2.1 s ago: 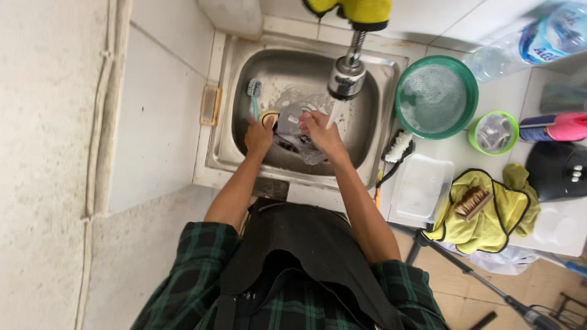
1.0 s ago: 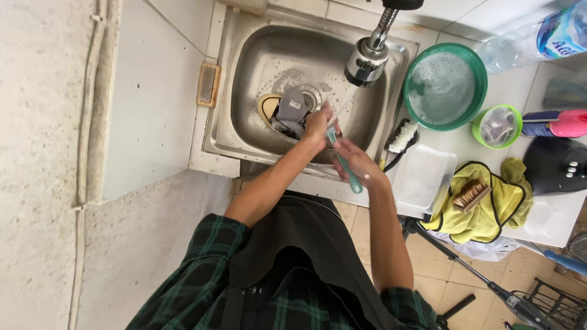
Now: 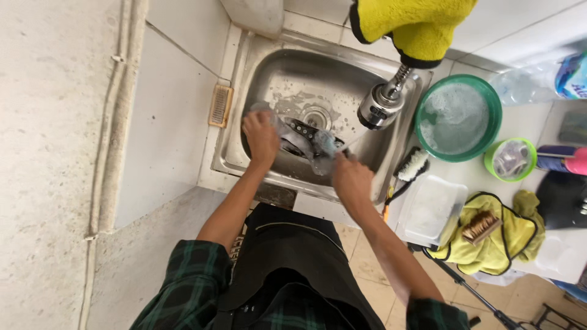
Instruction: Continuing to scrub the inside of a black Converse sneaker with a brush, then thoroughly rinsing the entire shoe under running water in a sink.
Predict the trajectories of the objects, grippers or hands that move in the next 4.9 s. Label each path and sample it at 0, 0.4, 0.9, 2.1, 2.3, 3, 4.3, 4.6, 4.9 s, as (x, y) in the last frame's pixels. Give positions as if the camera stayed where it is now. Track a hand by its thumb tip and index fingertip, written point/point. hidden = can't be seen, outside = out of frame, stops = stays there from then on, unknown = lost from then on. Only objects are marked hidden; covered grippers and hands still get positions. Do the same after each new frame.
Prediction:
black Converse sneaker with grey lining: (299, 141) (308, 141) (304, 139) (314, 139) (312, 138) (320, 136) (312, 116) (316, 120) (317, 125)
teal-handled scrub brush: (336, 154) (344, 160) (306, 145) (335, 151) (311, 145) (317, 145) (315, 135) (315, 145) (326, 156)
left hand: (275, 130)/(271, 118) (312, 153)/(325, 128) (301, 145)/(301, 118) (303, 167)/(315, 117) (303, 162)/(314, 115) (299, 160)/(319, 114) (303, 107)/(284, 96) (312, 116)/(294, 103) (320, 121)/(293, 108)
right hand: (340, 171)/(337, 162) (353, 178)/(352, 170) (298, 152)/(297, 152) (336, 163)/(334, 159) (303, 150)/(299, 142) (318, 154)/(319, 157) (313, 136)/(303, 130) (314, 145)/(306, 146) (321, 162)/(318, 159)

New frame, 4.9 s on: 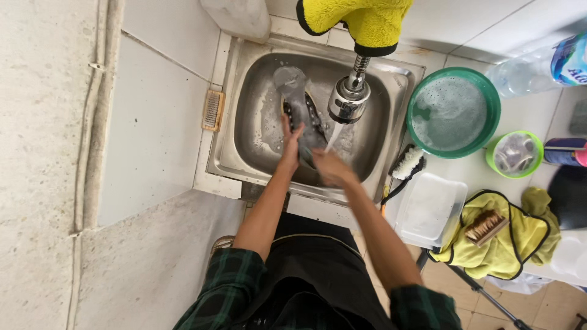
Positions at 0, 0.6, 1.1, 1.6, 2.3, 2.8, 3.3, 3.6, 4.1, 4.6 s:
black Converse sneaker with grey lining: (304, 121) (304, 126) (304, 126) (307, 123) (319, 141) (319, 137) (324, 128) (325, 139) (326, 135) (325, 132)
teal-handled scrub brush: (316, 153) (318, 167) (321, 168) (323, 158) (309, 154) (300, 152) (299, 139) (301, 142) (305, 148) (305, 140)
left hand: (306, 117)/(282, 106) (314, 137)/(283, 138) (306, 140)/(302, 133) (317, 140)/(296, 134) (320, 135)/(328, 135) (282, 117)/(290, 111) (286, 114)/(298, 112) (306, 133)/(280, 117) (283, 127)/(278, 126) (286, 104)/(288, 101)
right hand: (310, 159)/(310, 156) (320, 168)/(313, 163) (334, 183)/(325, 174) (324, 164)/(315, 159) (304, 167)/(304, 166) (309, 166)/(312, 171) (311, 142)/(313, 149) (307, 154)/(309, 154) (315, 157)/(318, 162) (303, 152)/(303, 143)

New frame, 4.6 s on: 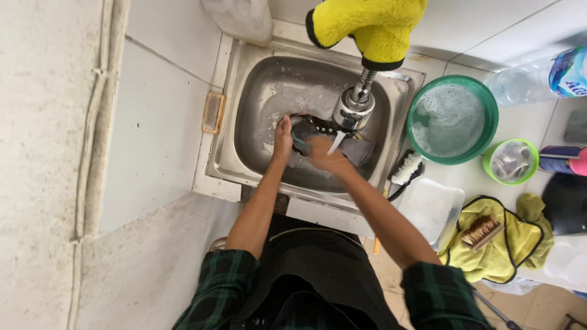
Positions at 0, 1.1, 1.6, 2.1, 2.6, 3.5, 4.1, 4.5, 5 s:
black Converse sneaker with grey lining: (326, 138) (322, 136) (323, 133) (324, 130) (322, 133) (321, 143) (328, 149) (321, 154) (318, 159)
teal-handled scrub brush: (305, 145) (305, 147) (315, 146) (325, 149) (308, 129) (333, 166) (323, 170) (316, 172) (308, 175)
left hand: (288, 110)/(289, 106) (286, 110)/(273, 108) (289, 101)/(293, 93) (303, 115)/(298, 114) (297, 123)/(305, 121) (316, 152)/(308, 151) (321, 115)/(309, 95) (299, 132)/(292, 123) (323, 135)/(323, 138)
right hand: (303, 157)/(303, 148) (304, 147)/(297, 153) (318, 161)/(313, 154) (328, 159)/(320, 158) (322, 159)/(315, 156) (334, 185)/(334, 189) (304, 135)/(298, 123) (288, 145)/(277, 151) (314, 187)/(315, 189)

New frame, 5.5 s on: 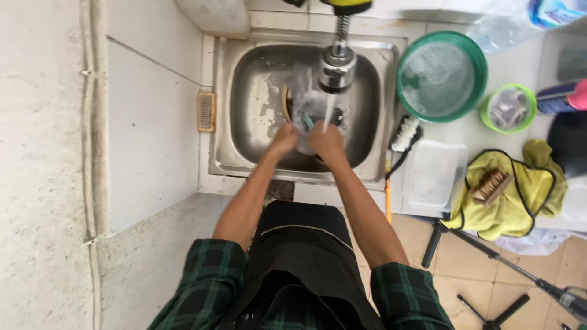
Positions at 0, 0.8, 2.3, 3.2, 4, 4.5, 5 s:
black Converse sneaker with grey lining: (310, 115) (296, 111) (295, 133) (298, 132) (296, 140) (296, 136) (297, 135)
teal-handled scrub brush: (310, 124) (286, 123) (243, 149) (256, 144) (254, 150) (284, 142) (340, 121)
left hand: (303, 133)/(303, 133) (298, 144)/(296, 98) (219, 112)/(236, 104) (209, 102)/(225, 120) (228, 119)/(246, 105) (207, 107)/(235, 125) (272, 140)/(258, 119)
right hand: (315, 130)/(316, 136) (285, 124)/(293, 129) (254, 168)/(248, 151) (265, 160)/(259, 144) (257, 161)/(254, 145) (285, 159)/(282, 145) (341, 138)/(345, 126)

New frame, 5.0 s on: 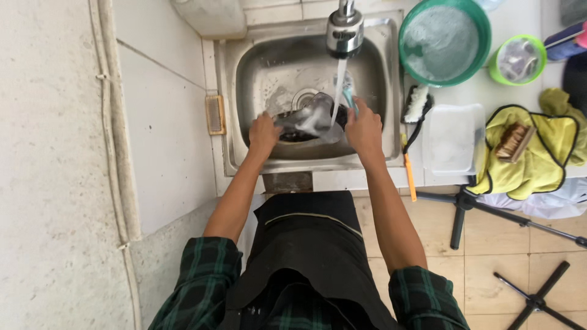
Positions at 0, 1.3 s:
teal-handled scrub brush: (349, 99) (354, 82)
left hand: (283, 131)/(266, 114) (306, 106)/(293, 90)
right hand: (353, 115)/(354, 103) (311, 85)/(305, 107)

